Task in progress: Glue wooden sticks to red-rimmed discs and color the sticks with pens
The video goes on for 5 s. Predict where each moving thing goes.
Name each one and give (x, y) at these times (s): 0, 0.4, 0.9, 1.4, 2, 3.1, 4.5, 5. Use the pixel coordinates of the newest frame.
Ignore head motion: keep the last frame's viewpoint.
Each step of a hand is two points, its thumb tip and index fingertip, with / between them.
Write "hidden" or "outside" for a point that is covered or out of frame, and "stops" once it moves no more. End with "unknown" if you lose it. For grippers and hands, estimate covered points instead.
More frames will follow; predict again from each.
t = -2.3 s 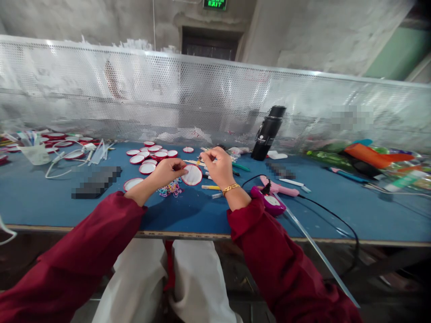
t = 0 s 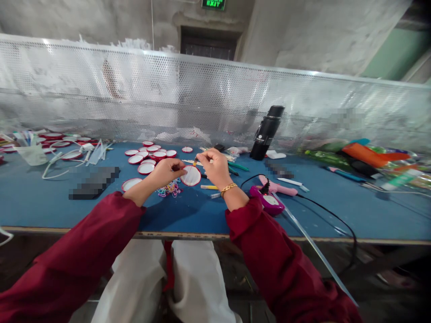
red-rimmed white disc: (191, 175) (191, 175) (190, 174) (189, 173) (186, 168) (187, 171) (187, 172) (185, 168)
short yellowish wooden stick: (195, 162) (195, 162) (195, 161) (195, 160) (189, 156) (190, 158) (190, 159) (186, 155)
left hand: (185, 172)/(182, 173) (185, 172)/(183, 172) (185, 169)/(184, 172) (184, 169)/(183, 172) (181, 164)/(180, 168) (183, 168)/(184, 170) (186, 174)/(185, 170) (185, 168)/(184, 164)
right hand: (199, 154)/(199, 161) (199, 154)/(199, 161) (199, 153)/(198, 159) (198, 152)/(197, 159) (188, 165)/(190, 165) (190, 167)/(192, 168) stops

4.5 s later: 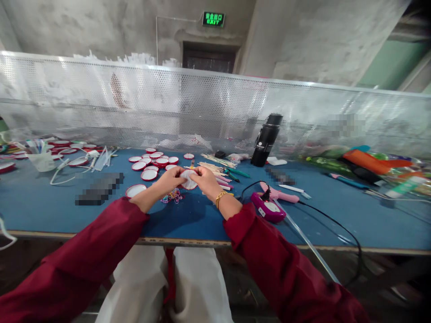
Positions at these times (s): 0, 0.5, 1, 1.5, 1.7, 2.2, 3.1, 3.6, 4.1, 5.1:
red-rimmed white disc: (189, 179) (187, 175) (188, 175) (188, 175) (188, 175) (186, 176) (185, 177) (183, 174) (181, 173) (185, 173)
short yellowish wooden stick: (192, 166) (188, 162) (188, 162) (189, 163) (189, 163) (187, 164) (186, 164) (184, 162) (182, 161) (186, 161)
left hand: (188, 181)/(187, 177) (187, 175)/(186, 171) (187, 172)/(186, 170) (186, 175)/(186, 171) (185, 176)/(186, 171) (187, 176)/(187, 173) (185, 176)/(185, 172) (184, 174)/(183, 170) (182, 173)/(181, 168) (184, 169)/(182, 169)

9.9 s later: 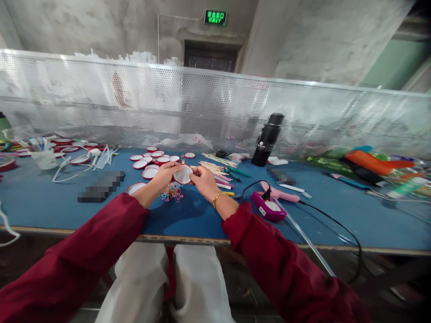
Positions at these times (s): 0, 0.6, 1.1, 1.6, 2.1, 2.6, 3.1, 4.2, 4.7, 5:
red-rimmed white disc: (183, 174) (183, 173) (184, 173) (183, 174) (184, 173) (183, 171) (176, 163) (180, 164) stops
short yellowish wooden stick: (183, 161) (184, 161) (184, 161) (182, 162) (183, 161) (181, 158) (174, 150) (175, 152) stops
left hand: (185, 167)/(184, 168) (181, 162)/(185, 166) (183, 166)/(185, 167) (184, 173)/(185, 169) (185, 172)/(185, 168) (185, 171)/(183, 166) (177, 163)/(178, 158) (182, 164)/(179, 160) stops

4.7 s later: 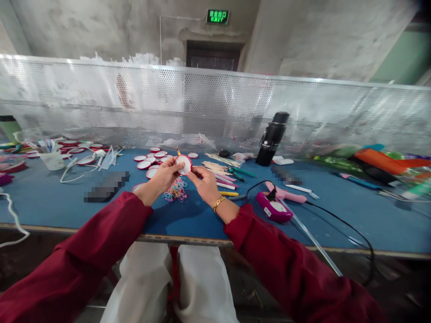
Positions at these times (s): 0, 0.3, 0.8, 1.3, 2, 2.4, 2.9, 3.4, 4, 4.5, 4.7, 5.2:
red-rimmed white disc: (184, 165) (184, 165) (187, 173) (187, 174) (186, 175) (186, 176) (186, 174) (187, 173) (185, 174) (169, 162) stops
short yellowish wooden stick: (179, 153) (180, 154) (188, 160) (188, 161) (187, 162) (187, 162) (187, 162) (188, 160) (186, 161) (164, 153) hidden hidden
left hand: (185, 163)/(183, 159) (185, 165)/(184, 160) (189, 172)/(188, 167) (186, 164)/(187, 166) (188, 166)/(187, 168) (190, 167)/(188, 168) (187, 163)/(188, 167) (183, 162)/(188, 166) (185, 164)/(187, 165) (166, 155)/(169, 153) (165, 156)/(166, 153) (162, 155)/(163, 152)

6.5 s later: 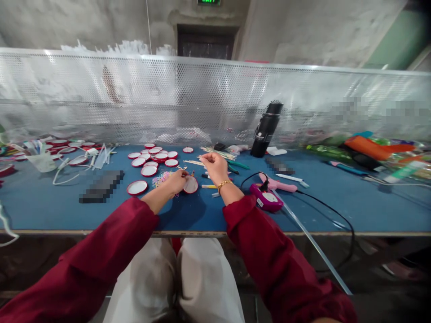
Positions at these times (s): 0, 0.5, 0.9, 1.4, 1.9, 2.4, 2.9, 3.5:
thin pale wooden stick: (195, 161) (188, 161) (188, 162) (186, 162) (176, 148) (187, 157) (185, 157) hidden
pink hot glue gun: (276, 184) (276, 184) (276, 184) (276, 184) (276, 184) (277, 183) (295, 174) (297, 140)
left hand: (188, 178)/(189, 174) (185, 163)/(186, 158) (186, 166)/(186, 166) (185, 161)/(185, 162) (175, 150)/(174, 150) (185, 158)/(184, 158) (186, 158)/(183, 158) (199, 171)/(194, 171)
right hand: (201, 158)/(202, 158) (192, 162)/(193, 162) (189, 163)/(191, 165) (190, 161)/(191, 164) (259, 151)/(255, 150) (289, 189)/(275, 181) (304, 184)/(298, 175) (271, 159)/(284, 165)

